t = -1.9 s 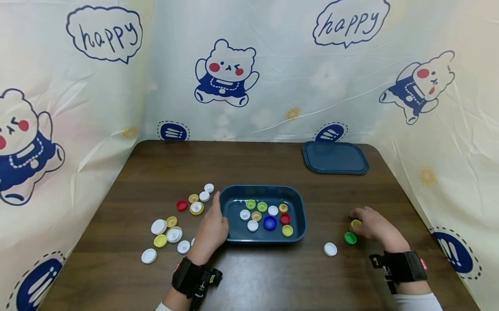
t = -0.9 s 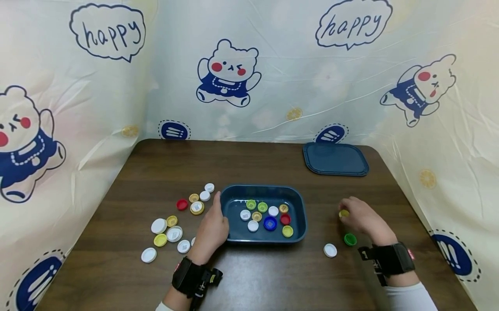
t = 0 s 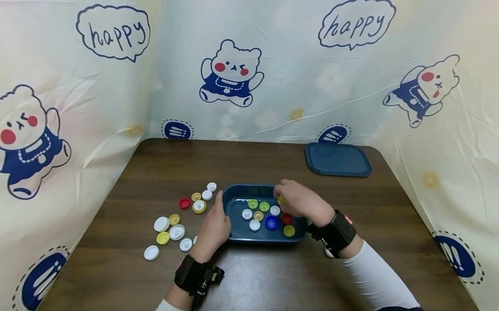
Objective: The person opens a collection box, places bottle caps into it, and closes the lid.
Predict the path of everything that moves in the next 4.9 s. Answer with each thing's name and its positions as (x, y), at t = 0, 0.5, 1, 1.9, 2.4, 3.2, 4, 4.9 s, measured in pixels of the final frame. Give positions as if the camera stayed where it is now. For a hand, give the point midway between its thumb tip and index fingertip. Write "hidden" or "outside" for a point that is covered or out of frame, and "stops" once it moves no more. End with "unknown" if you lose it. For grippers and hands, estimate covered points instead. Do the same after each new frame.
yellow bottle cap: (281, 200) (264, 222) (266, 234) stops
dark green bottle cap: (352, 239) (352, 239) (352, 239) (352, 239) (352, 239) (352, 238) (331, 211) (280, 224)
right hand: (271, 204) (255, 226) (254, 225) (306, 219) (333, 235) (342, 241) (319, 216) (268, 227)

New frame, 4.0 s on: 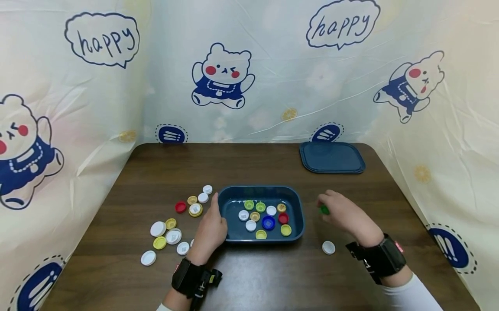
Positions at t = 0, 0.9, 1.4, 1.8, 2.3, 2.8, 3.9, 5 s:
dark green bottle cap: (324, 209) (275, 223) (275, 232) stops
white bottle cap: (328, 247) (328, 247) (328, 247) (328, 247) (328, 247) (328, 247) (327, 215) (257, 212)
right hand: (313, 214) (263, 227) (262, 229) (266, 225) (296, 222) (313, 244) (313, 220) (250, 219)

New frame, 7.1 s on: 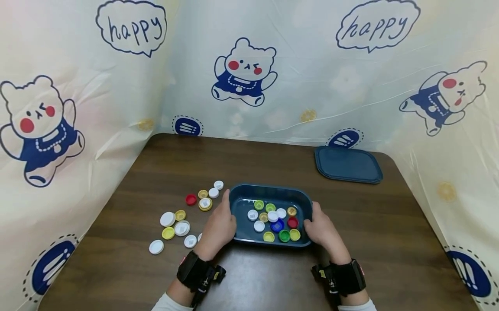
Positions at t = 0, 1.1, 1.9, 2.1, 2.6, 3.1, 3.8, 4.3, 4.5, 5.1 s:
white bottle cap: (218, 185) (222, 183) (223, 179) (228, 179) (244, 192) (249, 203) (246, 205) stops
left hand: (222, 202) (216, 184) (217, 183) (222, 182) (238, 196) (243, 208) (244, 205) (241, 200) (227, 190) (208, 194)

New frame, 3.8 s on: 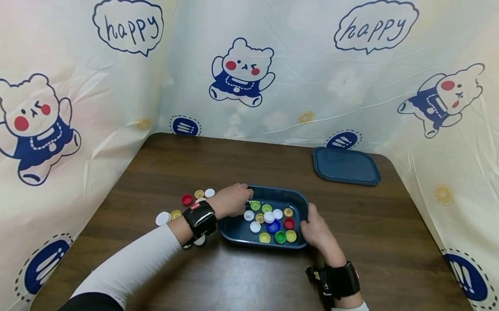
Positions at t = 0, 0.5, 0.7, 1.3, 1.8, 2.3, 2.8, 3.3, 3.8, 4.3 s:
white bottle cap: (210, 193) (210, 193) (210, 193) (210, 193) (212, 193) (213, 189) (232, 195) (240, 216) (238, 222) (238, 222)
left hand: (241, 206) (237, 201) (223, 190) (205, 194) (208, 195) (208, 191) (228, 199) (237, 221) (240, 220) (231, 202)

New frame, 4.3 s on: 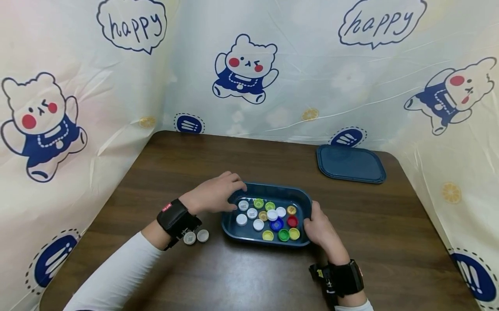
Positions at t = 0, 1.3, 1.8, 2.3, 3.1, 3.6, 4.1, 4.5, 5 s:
small gold bottle cap: (200, 191) (200, 191) (201, 190) (203, 184) (242, 204) (251, 223) (249, 232) stops
left hand: (234, 200) (197, 190) (197, 194) (200, 189) (240, 211) (247, 230) (251, 228) (243, 206) (215, 190)

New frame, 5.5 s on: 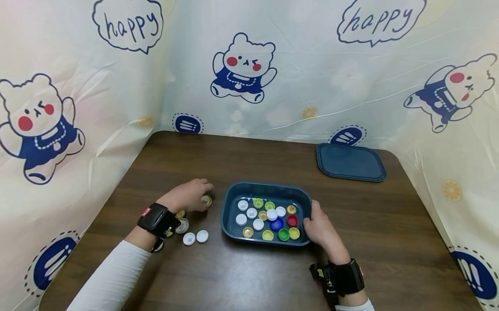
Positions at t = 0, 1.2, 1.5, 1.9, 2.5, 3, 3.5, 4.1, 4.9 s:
gold cap with white center: (206, 200) (228, 200) (240, 210) (245, 222) (241, 225) (236, 229) stops
red bottle cap: (190, 198) (190, 198) (190, 198) (190, 198) (190, 198) hidden hidden (190, 196) (201, 191)
left hand: (202, 201) (224, 206) (237, 217) (240, 228) (236, 230) (236, 208) (202, 189) (188, 198) (197, 195)

